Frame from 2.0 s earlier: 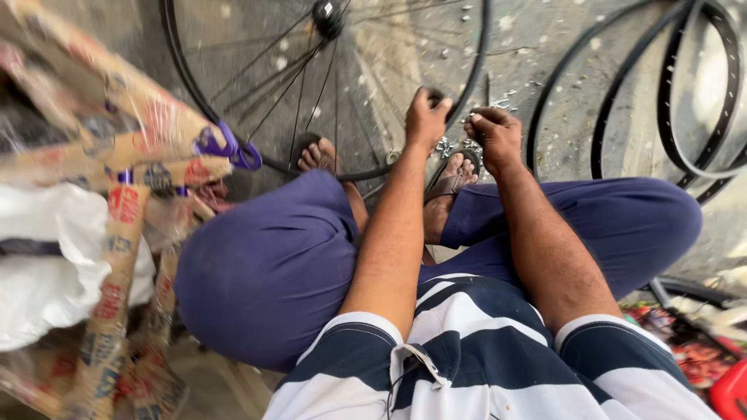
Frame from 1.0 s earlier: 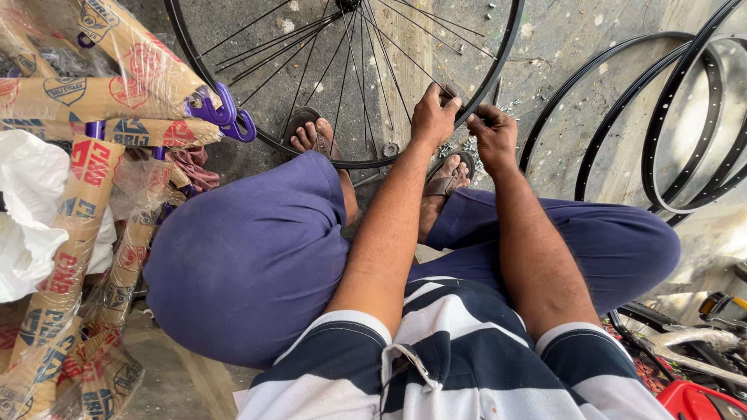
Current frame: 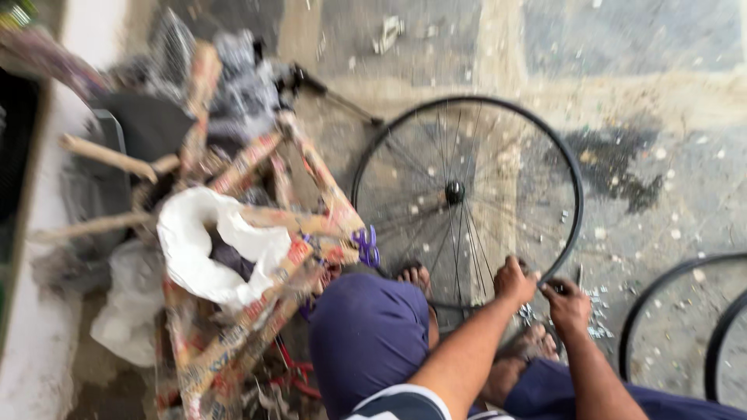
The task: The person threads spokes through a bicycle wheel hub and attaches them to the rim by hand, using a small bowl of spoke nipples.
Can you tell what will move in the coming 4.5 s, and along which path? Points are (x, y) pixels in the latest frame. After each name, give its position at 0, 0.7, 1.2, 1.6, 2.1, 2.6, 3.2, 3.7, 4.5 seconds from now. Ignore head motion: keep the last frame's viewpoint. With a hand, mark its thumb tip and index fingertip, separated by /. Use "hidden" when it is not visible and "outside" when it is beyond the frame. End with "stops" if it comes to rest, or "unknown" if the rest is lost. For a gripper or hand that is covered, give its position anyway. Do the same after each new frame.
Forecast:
left hand: (546, 267)/(522, 254) (537, 278)/(539, 271) (524, 280)/(527, 275) (525, 277)/(520, 271) (521, 282)/(522, 276) (519, 279)/(513, 274) (517, 280)/(517, 273) (513, 281)/(511, 282) (496, 296)/(490, 290)
right hand: (537, 281)/(544, 275) (527, 278)/(530, 271) (524, 282)/(525, 277) (522, 281)/(527, 274) (522, 287)/(526, 281) (520, 288)/(524, 282) (520, 291)/(520, 285) (522, 289)/(520, 281) (527, 289)/(528, 278)

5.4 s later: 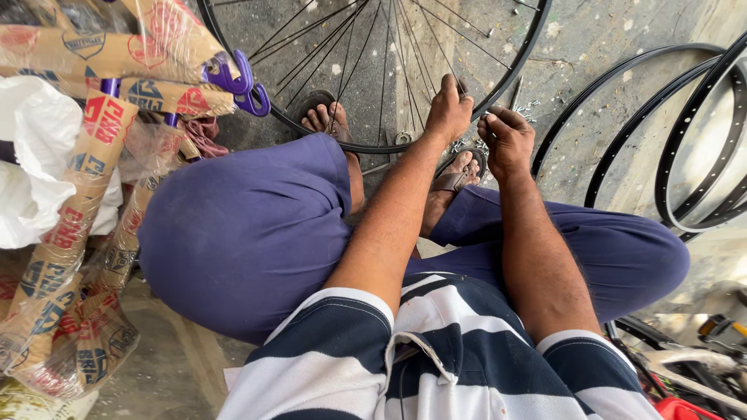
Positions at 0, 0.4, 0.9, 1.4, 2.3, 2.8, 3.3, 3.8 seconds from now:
black spoked bicycle wheel: (376, 12) (374, 18) (376, 1) outside outside outside stops
left hand: (473, 92)/(459, 80) (474, 95)/(457, 76) (472, 89)/(459, 77) (459, 86)/(438, 70) (443, 78)/(426, 64) (457, 95)/(448, 82) (452, 105)/(452, 97) (449, 105)/(447, 101)
right hand: (489, 111)/(491, 106) (476, 117)/(483, 109) (470, 113)/(476, 106) (451, 104)/(456, 91) (446, 100)/(453, 92) (441, 103)/(449, 91) (450, 117)/(456, 108) (456, 118)/(459, 108)

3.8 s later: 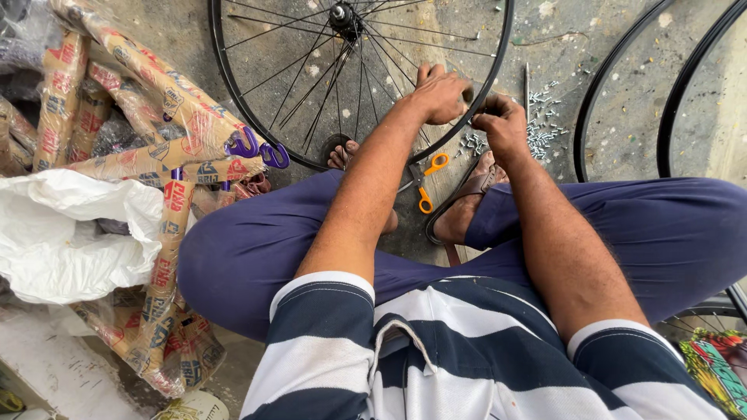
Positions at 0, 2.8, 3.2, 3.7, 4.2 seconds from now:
black spoked bicycle wheel: (353, 24) outside outside outside outside
right hand: (474, 117)/(474, 107) (398, 36)/(398, 22) (396, 37)/(403, 17) outside (437, 38)/(435, 1)

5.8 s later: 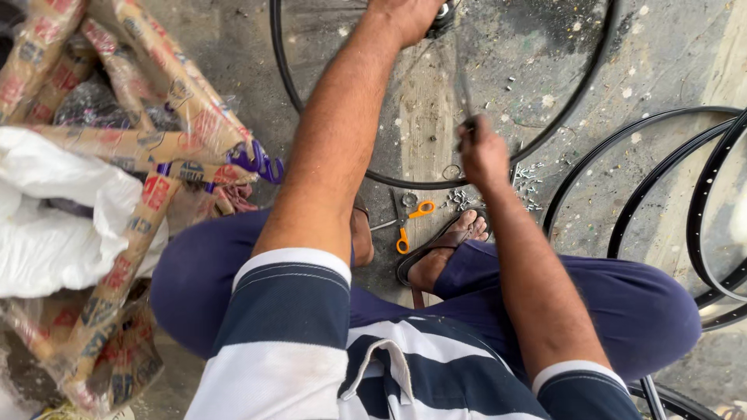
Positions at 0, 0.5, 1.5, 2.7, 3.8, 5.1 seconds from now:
black spoked bicycle wheel: (442, 21) (425, 35) (421, 36) (420, 31) (417, 108) (398, 64)
right hand: (462, 130)/(466, 128) (404, 138)/(408, 141) (432, 64)/(432, 56) (420, 121)/(416, 120) (473, 152)/(485, 152) (574, 149)/(596, 134)

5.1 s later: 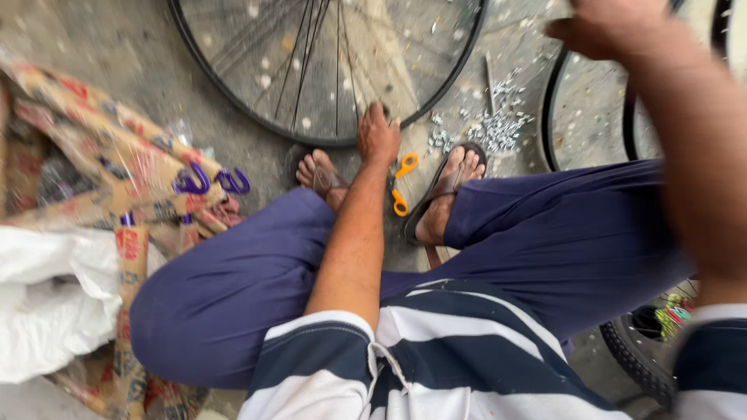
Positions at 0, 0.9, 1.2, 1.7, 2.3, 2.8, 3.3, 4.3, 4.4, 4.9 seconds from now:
black spoked bicycle wheel: (329, 14) outside outside outside outside outside outside outside stops
left hand: (401, 113)/(381, 96) (412, 64)/(395, 52) (407, 77)/(392, 66) (395, 96)/(380, 86) (423, 73)/(406, 73) (438, 79)/(424, 75) (452, 55)/(436, 53) (461, 78)/(448, 72) stops
right hand: (547, 31)/(570, 3) (485, 114)/(475, 84) (487, 122)/(482, 95) (524, 116)/(524, 95) outside (479, 80)/(478, 71) (462, 68)/(462, 84) (484, 98)/(486, 96) (481, 97)/(485, 97) (472, 98)/(476, 89)

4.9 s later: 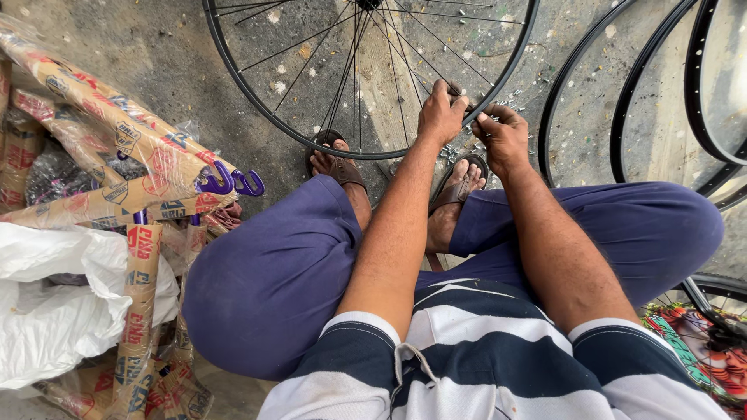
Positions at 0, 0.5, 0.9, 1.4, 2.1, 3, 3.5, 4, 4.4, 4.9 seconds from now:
black spoked bicycle wheel: (369, 12) (369, 11) outside outside outside outside outside outside outside outside
left hand: (466, 97)/(455, 90) (463, 99)/(450, 95) (467, 98)/(451, 87) (476, 82)/(443, 64) (471, 77)/(434, 55) (474, 79)/(444, 58) (456, 85)/(420, 69) (420, 82)/(405, 84) (423, 98)/(409, 88) (450, 77)/(441, 67)
right hand: (478, 112)/(481, 105) (467, 117)/(471, 107) (469, 114)/(474, 105) (460, 103)/(461, 91) (451, 97)/(452, 86) (463, 95)/(458, 86) (462, 91)/(458, 84) (458, 89)/(455, 84) (465, 83)/(461, 78) (497, 72)/(497, 62)

